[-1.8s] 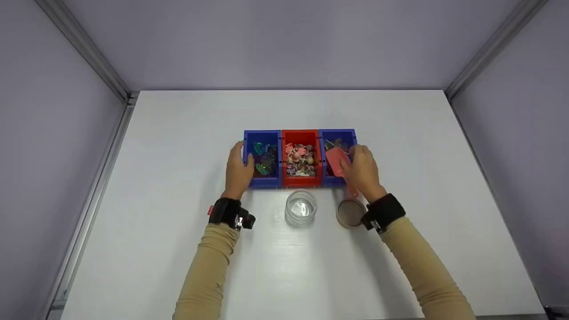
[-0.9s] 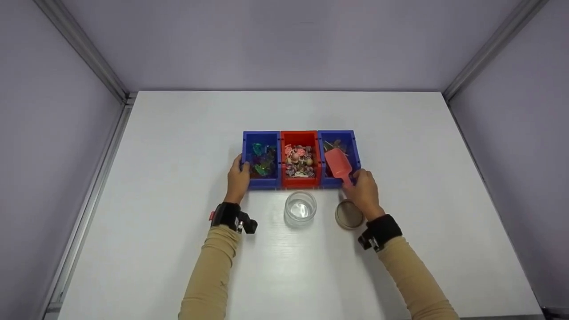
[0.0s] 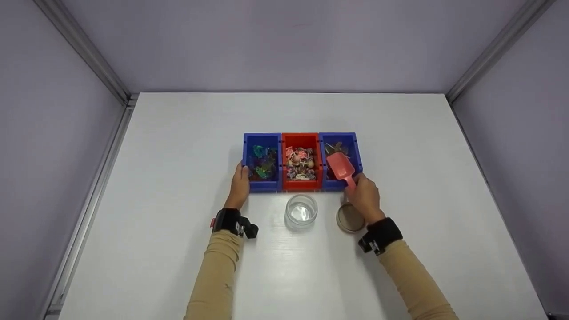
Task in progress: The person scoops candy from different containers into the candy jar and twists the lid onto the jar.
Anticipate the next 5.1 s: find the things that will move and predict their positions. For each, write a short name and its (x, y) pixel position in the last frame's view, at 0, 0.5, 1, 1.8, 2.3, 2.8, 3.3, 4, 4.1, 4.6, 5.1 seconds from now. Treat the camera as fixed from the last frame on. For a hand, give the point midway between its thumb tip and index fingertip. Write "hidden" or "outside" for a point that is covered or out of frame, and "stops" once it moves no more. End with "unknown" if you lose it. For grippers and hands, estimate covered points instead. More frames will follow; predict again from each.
right hand: (351, 184) (353, 176) (356, 170) (359, 158) (356, 154) (349, 158) (349, 161) (351, 169) (347, 171) (352, 169) (344, 175)

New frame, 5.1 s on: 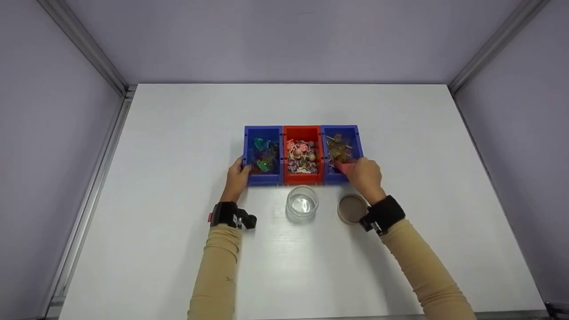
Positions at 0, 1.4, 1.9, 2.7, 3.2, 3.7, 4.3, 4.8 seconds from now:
pink plastic scoop: (345, 165) (344, 162) (345, 162) (347, 161) (346, 161) (346, 161) (346, 165) (338, 179)
scoopful of mostly orange lollipops: hidden (341, 155) (342, 156) (343, 156) (342, 157) (341, 157) (340, 161) (332, 177)
right hand: (346, 168) (351, 176) (350, 174) (352, 175) (355, 174) (356, 174) (357, 178) (353, 187)

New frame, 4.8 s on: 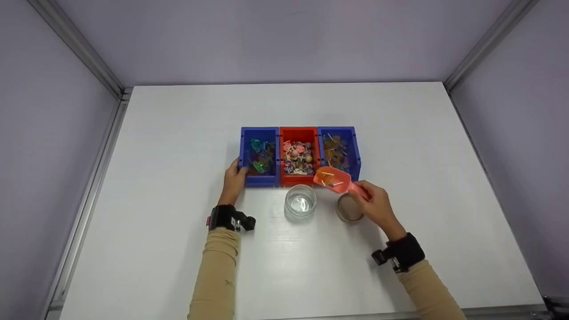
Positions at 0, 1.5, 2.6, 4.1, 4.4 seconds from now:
pink plastic scoop: (334, 180) (329, 198) (328, 198) (330, 195) (336, 187)
scoopful of mostly orange lollipops: (328, 178) (321, 200) (320, 202) (303, 205) (303, 205)
right hand: (349, 189) (346, 200) (346, 199) (348, 194) (354, 188)

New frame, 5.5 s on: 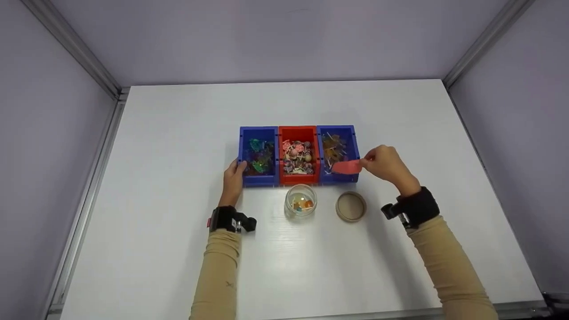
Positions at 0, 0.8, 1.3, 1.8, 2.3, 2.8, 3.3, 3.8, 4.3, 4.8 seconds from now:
pink plastic scoop: (348, 167) (343, 163) (337, 165) (333, 164) (335, 165) (331, 166) (333, 167) (334, 164) stops
right hand: (363, 162) (353, 152) (343, 152) (341, 159) (343, 154) (338, 156) (336, 169) (336, 171) stops

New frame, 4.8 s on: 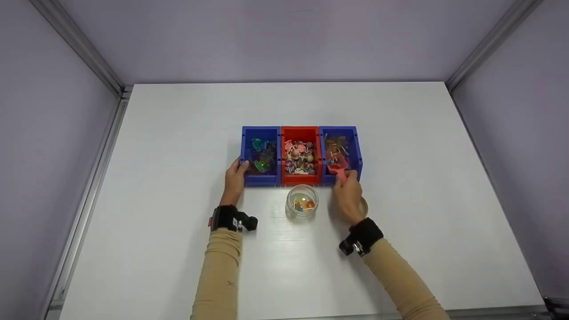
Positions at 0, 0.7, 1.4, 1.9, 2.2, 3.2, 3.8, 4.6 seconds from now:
pink plastic scoop: (338, 164) (340, 163) (340, 164) (341, 165) (343, 165) (345, 166) (343, 170) (333, 187)
scoopful of multicolored lollipops: (336, 158) (336, 159) (336, 160) (338, 162) (339, 161) (341, 163) (339, 167) (328, 186)
right hand: (340, 174) (344, 176) (346, 177) (347, 178) (350, 177) (357, 179) (356, 184) (350, 197)

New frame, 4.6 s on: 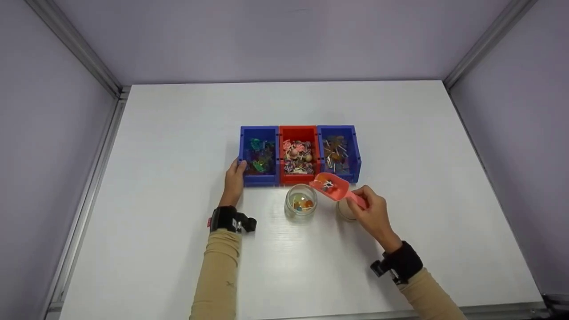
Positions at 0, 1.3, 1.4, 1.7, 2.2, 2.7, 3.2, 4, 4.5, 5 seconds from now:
pink plastic scoop: (332, 187) (326, 200) (326, 200) (325, 200) (325, 200) (324, 199) (324, 200) (329, 196) (338, 185) (350, 175)
scoopful of multicolored lollipops: (327, 185) (318, 200) (317, 200) (316, 201) (310, 201) (302, 201) stops
right hand: (349, 196) (342, 202) (343, 201) (342, 201) (341, 201) (342, 200) (342, 200) (346, 198) (354, 189) (366, 177)

